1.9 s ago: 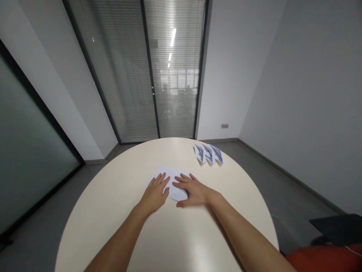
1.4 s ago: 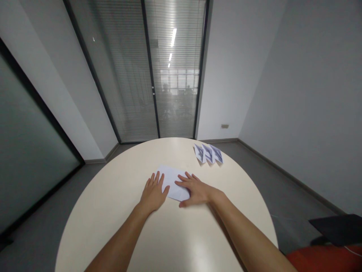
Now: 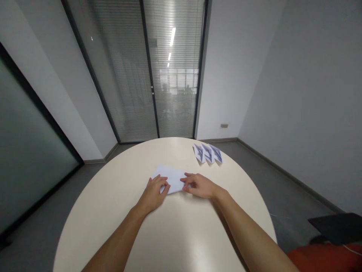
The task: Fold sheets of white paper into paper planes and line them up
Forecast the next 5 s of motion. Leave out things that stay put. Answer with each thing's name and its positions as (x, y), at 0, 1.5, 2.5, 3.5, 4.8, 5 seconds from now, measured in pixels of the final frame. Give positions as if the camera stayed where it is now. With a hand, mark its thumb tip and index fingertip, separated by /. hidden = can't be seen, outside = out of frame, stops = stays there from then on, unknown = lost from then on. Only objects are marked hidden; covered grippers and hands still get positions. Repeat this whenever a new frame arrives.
left hand: (168, 186)/(169, 188) (175, 198)/(179, 189) (169, 187)/(172, 178) (173, 189)/(175, 180) (172, 190)/(173, 184) (168, 189)/(174, 182)
right hand: (183, 190)/(184, 192) (180, 184)/(176, 182) (181, 191)/(178, 183) (177, 189)/(176, 177) (182, 192)/(183, 188) (183, 193)/(182, 192)

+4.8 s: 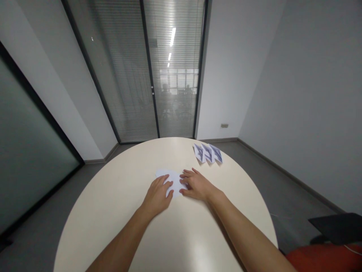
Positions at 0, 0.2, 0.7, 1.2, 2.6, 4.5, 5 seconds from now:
folded white paper sheet: (174, 184) (175, 184) (175, 189) (175, 193) (176, 185) (172, 182) (171, 183)
left hand: (171, 190)/(173, 184) (168, 189)/(174, 183) (170, 188)/(176, 184) (172, 191)/(174, 183) (164, 184)/(168, 180) (173, 188)/(172, 181) (170, 192)/(174, 183)
right hand: (182, 192)/(182, 188) (182, 193)/(182, 192) (181, 197)/(175, 200) (182, 200)/(178, 180) (189, 175)/(186, 169) unknown

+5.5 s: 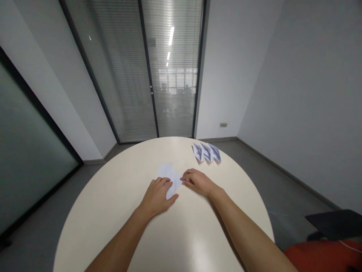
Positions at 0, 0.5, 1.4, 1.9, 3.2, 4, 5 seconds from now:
folded white paper sheet: (171, 181) (173, 176) (176, 174) (175, 172) (178, 181) (177, 181) (175, 182)
left hand: (176, 195)/(175, 185) (172, 189)/(176, 184) (168, 183)/(172, 182) (161, 176)/(162, 175) (169, 187)/(173, 181) (173, 188)/(176, 184) (173, 191)/(177, 187)
right hand: (183, 182)/(180, 181) (182, 187)/(178, 181) (188, 178)/(182, 174) (187, 173)/(187, 173) (192, 175)/(190, 171) (184, 181)/(179, 177) (181, 183)/(176, 180)

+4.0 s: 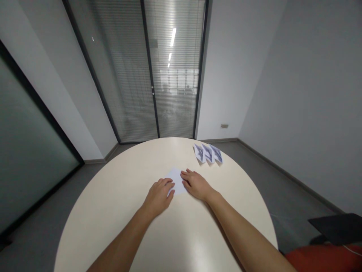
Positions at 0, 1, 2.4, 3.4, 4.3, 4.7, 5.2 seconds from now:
left hand: (173, 189)/(176, 185) (172, 192)/(176, 188) (159, 185)/(158, 182) (160, 181)/(161, 180) (162, 187)/(165, 188) (173, 193)/(166, 191) (172, 193)/(167, 191)
right hand: (183, 182)/(178, 178) (180, 184)/(175, 181) (182, 184)/(176, 181) (181, 185)/(176, 179) (189, 178)/(194, 179) (192, 177)/(195, 179) (192, 178)/(194, 175)

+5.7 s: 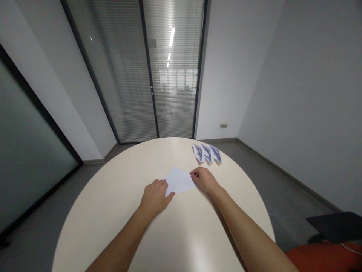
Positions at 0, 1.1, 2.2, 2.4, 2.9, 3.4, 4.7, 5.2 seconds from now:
left hand: (173, 192)/(168, 190) (169, 192)/(170, 187) (161, 183)/(163, 176) (161, 184)/(165, 176) (164, 186)/(170, 185) (171, 187)/(171, 179) (176, 197)/(175, 186) (169, 191)/(175, 187)
right hand: (193, 176)/(191, 177) (193, 189)/(187, 181) (192, 175)/(189, 170) (192, 176)/(189, 170) (193, 177)/(188, 175) (185, 192)/(183, 194) (187, 187)/(182, 184) (183, 191)/(179, 182)

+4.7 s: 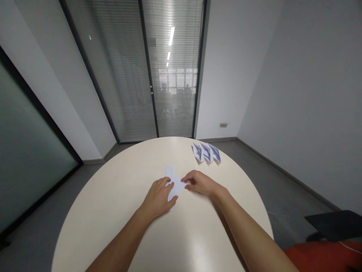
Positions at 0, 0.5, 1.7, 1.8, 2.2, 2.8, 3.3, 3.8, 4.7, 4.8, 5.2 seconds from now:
folded white paper sheet: (174, 184) (175, 178) (176, 176) stops
left hand: (176, 197)/(175, 186) (169, 191)/(175, 186) (163, 180)/(164, 175) (162, 180)/(162, 175) (159, 182)/(160, 176) (163, 186)/(163, 179) (164, 185)/(163, 185) (162, 183)/(163, 184) (158, 182)/(162, 181) (158, 181)/(162, 179) (161, 181)/(163, 175)
right hand: (187, 187)/(181, 183) (183, 190)/(179, 182) (188, 174)/(184, 171) (189, 174)/(185, 169) (191, 175)/(189, 168) (191, 175)/(189, 173) (189, 179)/(191, 182) (189, 177)/(187, 175) (191, 169)/(188, 168) (192, 170)/(188, 168) (186, 170)/(182, 168)

